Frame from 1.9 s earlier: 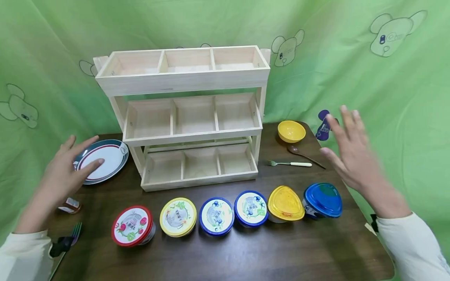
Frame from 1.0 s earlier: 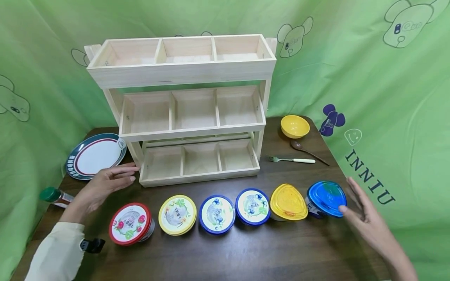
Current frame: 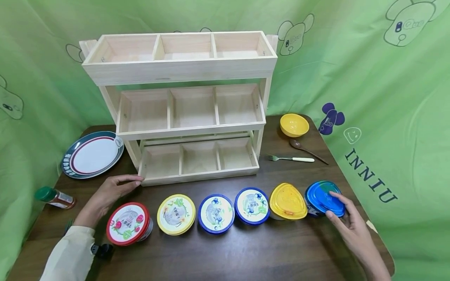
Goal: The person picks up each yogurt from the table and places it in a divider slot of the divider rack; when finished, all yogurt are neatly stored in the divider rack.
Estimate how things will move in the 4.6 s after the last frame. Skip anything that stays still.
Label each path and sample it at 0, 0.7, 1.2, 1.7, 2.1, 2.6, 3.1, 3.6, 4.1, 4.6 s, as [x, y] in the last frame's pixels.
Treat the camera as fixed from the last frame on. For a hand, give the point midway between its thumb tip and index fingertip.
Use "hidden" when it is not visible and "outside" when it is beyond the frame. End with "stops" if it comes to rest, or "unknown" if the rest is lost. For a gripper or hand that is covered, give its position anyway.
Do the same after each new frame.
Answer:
yogurt cup with blue triangular lid: [325, 199] [337, 189] [334, 177] [303, 160] [274, 140] [250, 112] [249, 101] [245, 102] [242, 105] [240, 106]
right hand: [334, 202] [347, 193] [345, 183] [314, 168] [284, 148] [259, 120] [256, 106] [251, 108] [247, 108] [255, 107]

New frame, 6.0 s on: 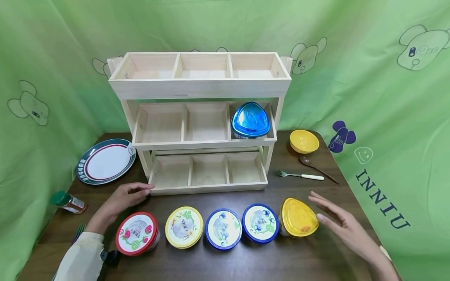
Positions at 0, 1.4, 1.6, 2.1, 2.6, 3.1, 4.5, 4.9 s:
yogurt cup with yellow triangular lid: [299, 217] [314, 199] [313, 192] [269, 185] [227, 158] [214, 123] [200, 122] [200, 122]
right hand: [318, 209] [326, 210] [326, 206] [281, 196] [239, 168] [224, 136] [214, 133] [260, 150]

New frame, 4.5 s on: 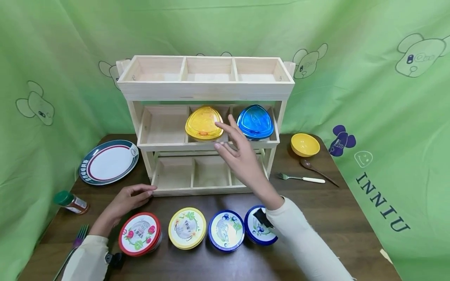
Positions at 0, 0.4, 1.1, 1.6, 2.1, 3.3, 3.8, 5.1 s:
yogurt cup with round blue-rimmed lid: [262, 225] [262, 225] [262, 225] [263, 224] [262, 222] [196, 182] [159, 149] [153, 124]
right hand: [218, 134] [264, 152] [296, 207] [273, 227] [271, 225] [206, 183] [169, 152] [156, 127]

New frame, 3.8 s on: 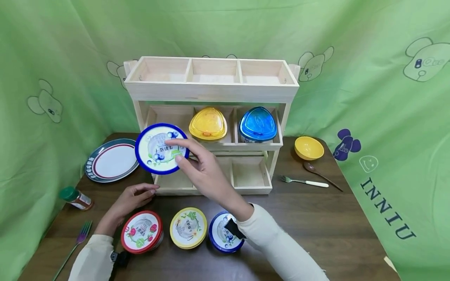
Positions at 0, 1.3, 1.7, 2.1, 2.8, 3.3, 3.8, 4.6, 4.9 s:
yogurt cup with round blue-rimmed lid: [162, 148] [157, 124] [161, 124] stops
yogurt cup with round blue-rimmed lid: [227, 232] [227, 232] [227, 232] [227, 232] [227, 232] [227, 232] [227, 232] [257, 219] [263, 198]
right hand: [172, 151] [161, 126] [160, 138] [181, 153] [258, 170] [252, 212] [232, 227] [265, 215] [273, 197]

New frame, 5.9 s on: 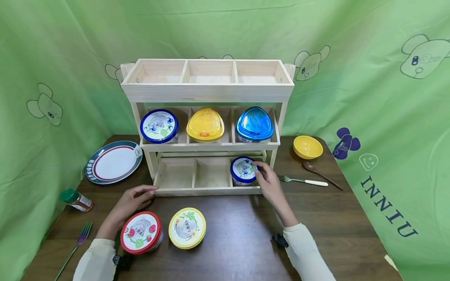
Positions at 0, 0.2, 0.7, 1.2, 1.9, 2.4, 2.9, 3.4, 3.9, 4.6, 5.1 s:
yogurt cup with round yellow-rimmed lid: [187, 228] [187, 228] [187, 228] [187, 228] [188, 227] [209, 225] [207, 191] [212, 171] [209, 172] [206, 169] [206, 169]
right hand: [258, 168] [262, 170] [265, 177] [214, 206] [194, 223] [216, 219] [217, 189] [222, 171] [219, 171] [220, 181] [180, 204]

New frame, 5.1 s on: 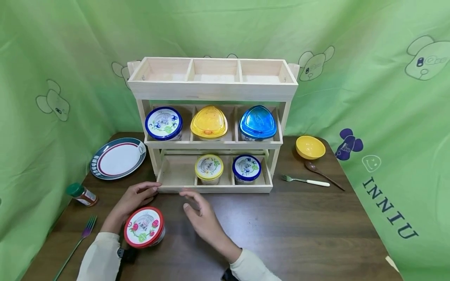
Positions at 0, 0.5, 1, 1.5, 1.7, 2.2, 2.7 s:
yogurt cup with round red-rimmed lid: [144, 227] [144, 228] [142, 228] [181, 200] [189, 211] [179, 194] [173, 169]
right hand: [183, 201] [154, 224] [149, 228] [189, 200] [196, 208] [189, 193] [181, 169]

